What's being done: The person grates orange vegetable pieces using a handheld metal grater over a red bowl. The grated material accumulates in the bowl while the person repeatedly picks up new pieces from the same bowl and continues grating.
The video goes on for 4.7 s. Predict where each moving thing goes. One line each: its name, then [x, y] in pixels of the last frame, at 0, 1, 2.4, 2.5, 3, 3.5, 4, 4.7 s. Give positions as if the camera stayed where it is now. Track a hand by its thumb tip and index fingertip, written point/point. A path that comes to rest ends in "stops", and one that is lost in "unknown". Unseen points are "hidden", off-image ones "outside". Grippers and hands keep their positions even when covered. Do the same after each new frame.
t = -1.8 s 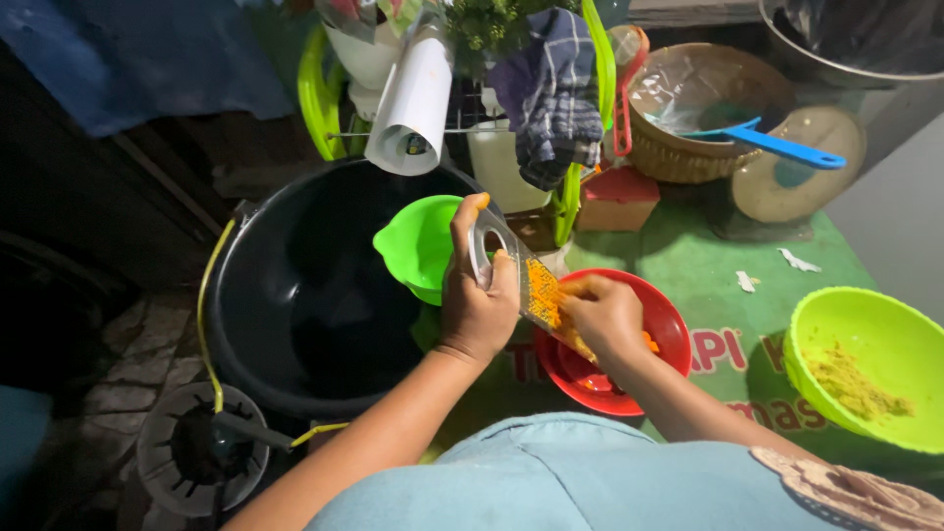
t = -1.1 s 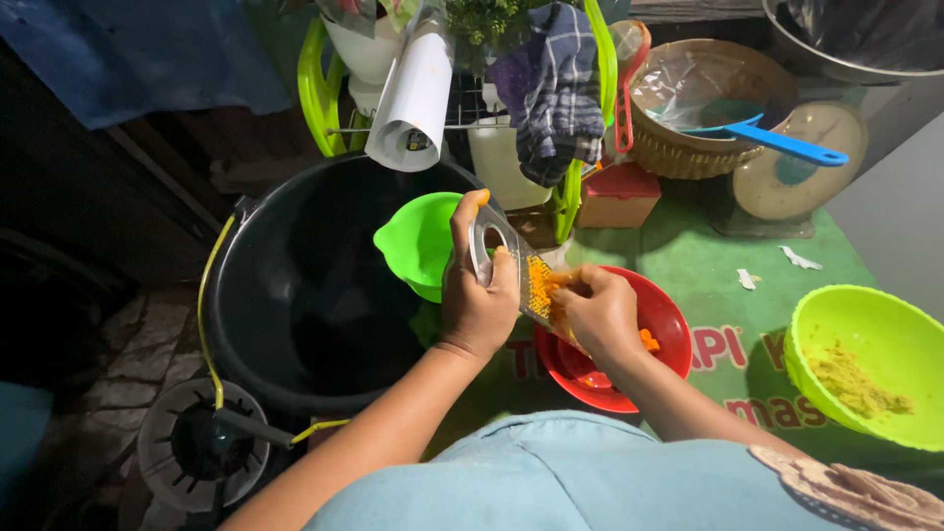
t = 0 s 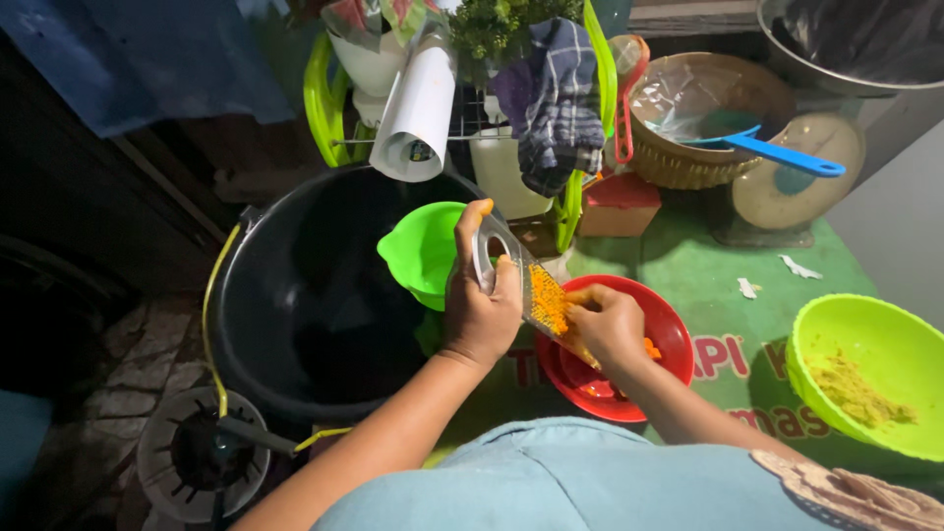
orange vegetable piece: [568, 304] [565, 303] [593, 324] [577, 309] [578, 317] [580, 318] [576, 314] [542, 287]
right hand: [570, 309]/[567, 303] [570, 310]/[564, 300] [592, 330]/[592, 320] [575, 311]/[572, 303] [577, 318]/[575, 311] [580, 317]/[578, 311] [577, 317]/[574, 307] [555, 298]/[550, 290]

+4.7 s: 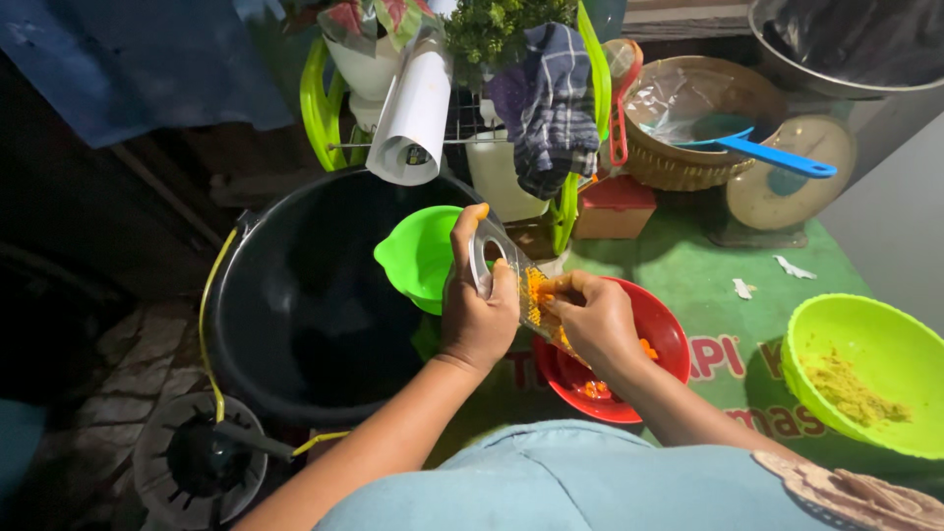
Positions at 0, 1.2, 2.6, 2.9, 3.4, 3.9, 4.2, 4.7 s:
orange vegetable piece: [543, 292] [572, 314] hidden [560, 306] [554, 304] [554, 298] [577, 314] [582, 324]
right hand: [556, 303]/[551, 295] [573, 315]/[568, 310] [589, 301]/[574, 289] [570, 312]/[563, 301] [563, 311]/[558, 304] [565, 306]/[560, 298] [579, 314]/[576, 308] [584, 326]/[580, 321]

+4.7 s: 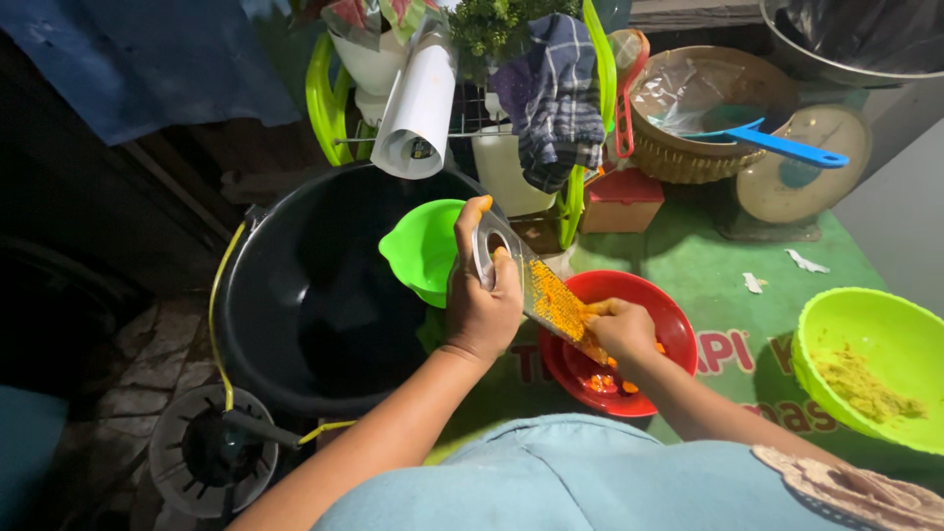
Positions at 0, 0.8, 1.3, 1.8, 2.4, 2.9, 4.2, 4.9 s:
orange vegetable piece: [587, 314] [574, 304] [570, 298] [568, 300] [580, 303] [591, 313] [560, 286] [588, 310]
right hand: [589, 316]/[584, 311] [577, 307]/[570, 301] [574, 300]/[565, 298] [573, 300]/[566, 297] [579, 304]/[572, 299] [579, 312]/[575, 308] [564, 295]/[559, 291] [583, 307]/[577, 304]

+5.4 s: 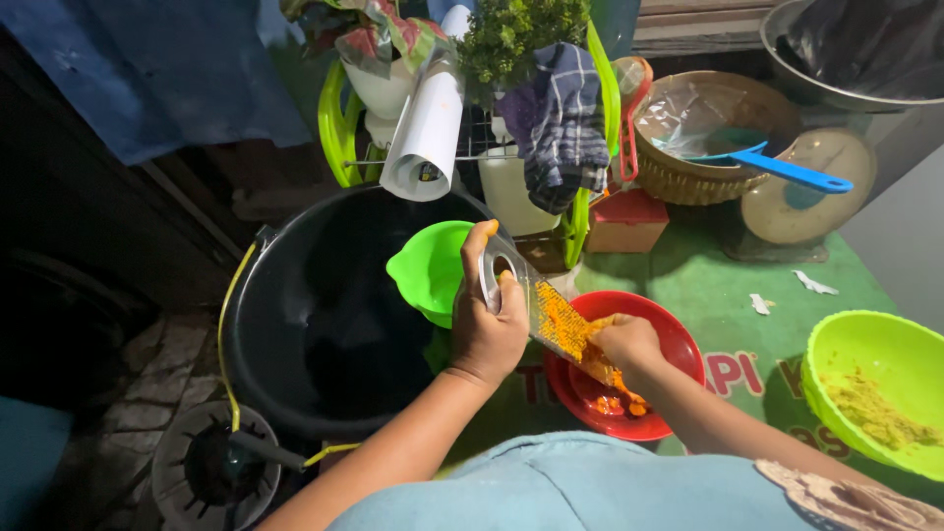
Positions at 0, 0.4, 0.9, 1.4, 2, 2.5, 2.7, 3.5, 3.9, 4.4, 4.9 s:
orange vegetable piece: [592, 330] [562, 308] [570, 316] [579, 322] [555, 307] [559, 310] [580, 329] [551, 305] [560, 318] [552, 313] [589, 341]
right hand: [589, 331]/[582, 326] [560, 313]/[558, 311] [576, 320]/[569, 315] [579, 322]/[573, 318] [567, 315]/[561, 311] [568, 322]/[561, 316] [578, 328]/[573, 323] [563, 318]/[559, 311] [570, 327]/[566, 321] [564, 320]/[558, 315] [594, 345]/[589, 336]

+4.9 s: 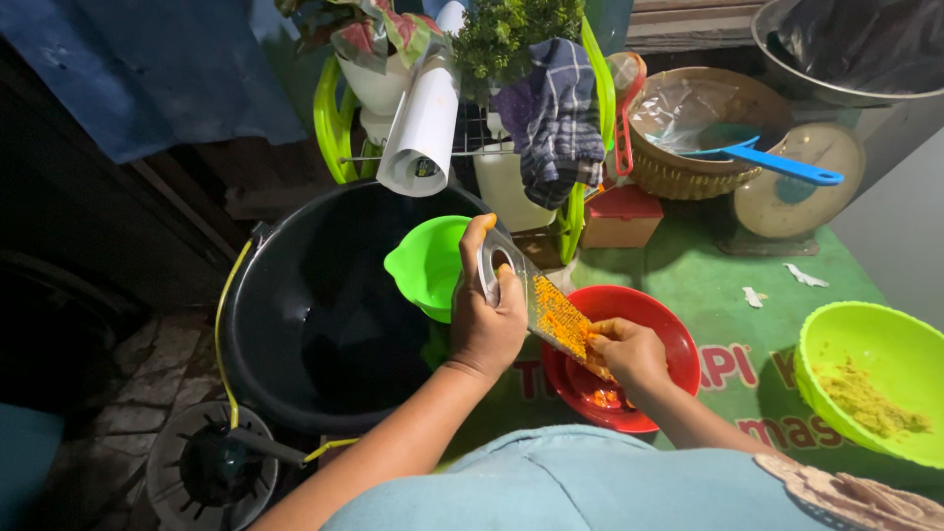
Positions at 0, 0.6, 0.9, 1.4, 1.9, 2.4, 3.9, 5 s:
orange vegetable piece: [588, 335] [584, 324] [555, 300] [566, 312] [580, 325] [569, 312] [587, 330] [561, 312]
right hand: [594, 339]/[588, 331] [577, 318]/[575, 317] [560, 306]/[557, 303] [570, 316]/[564, 310] [579, 326]/[572, 320] [579, 324]/[566, 301] [592, 338]/[582, 326] [572, 320]/[567, 314]

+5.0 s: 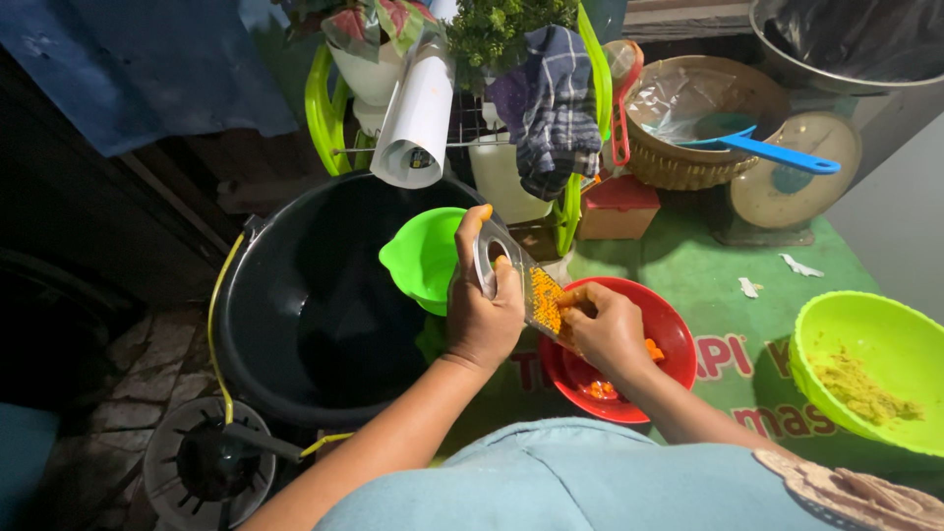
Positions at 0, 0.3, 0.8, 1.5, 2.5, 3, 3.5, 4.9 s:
flat metal hand grater: [538, 294] [539, 294] [541, 296] [562, 296] [607, 295] [603, 302] [607, 290] [577, 293]
orange vegetable piece: [561, 305] [572, 312] [587, 313] hidden [638, 340] hidden hidden hidden
orange vegetable piece: hidden hidden hidden hidden hidden hidden [644, 339] [607, 319]
left hand: [502, 262]/[486, 210] [501, 260]/[485, 207] [505, 260]/[487, 208] [513, 255]/[492, 207] [544, 254]/[527, 203] [537, 256]/[518, 205] [540, 247]/[519, 195] [520, 255]/[501, 205]
right hand: [572, 313]/[567, 307] [579, 316]/[572, 307] [593, 323]/[580, 303] [590, 337]/[585, 279] [641, 353]/[633, 348] [672, 343]/[652, 332] [654, 372]/[646, 350] [613, 319]/[605, 317]

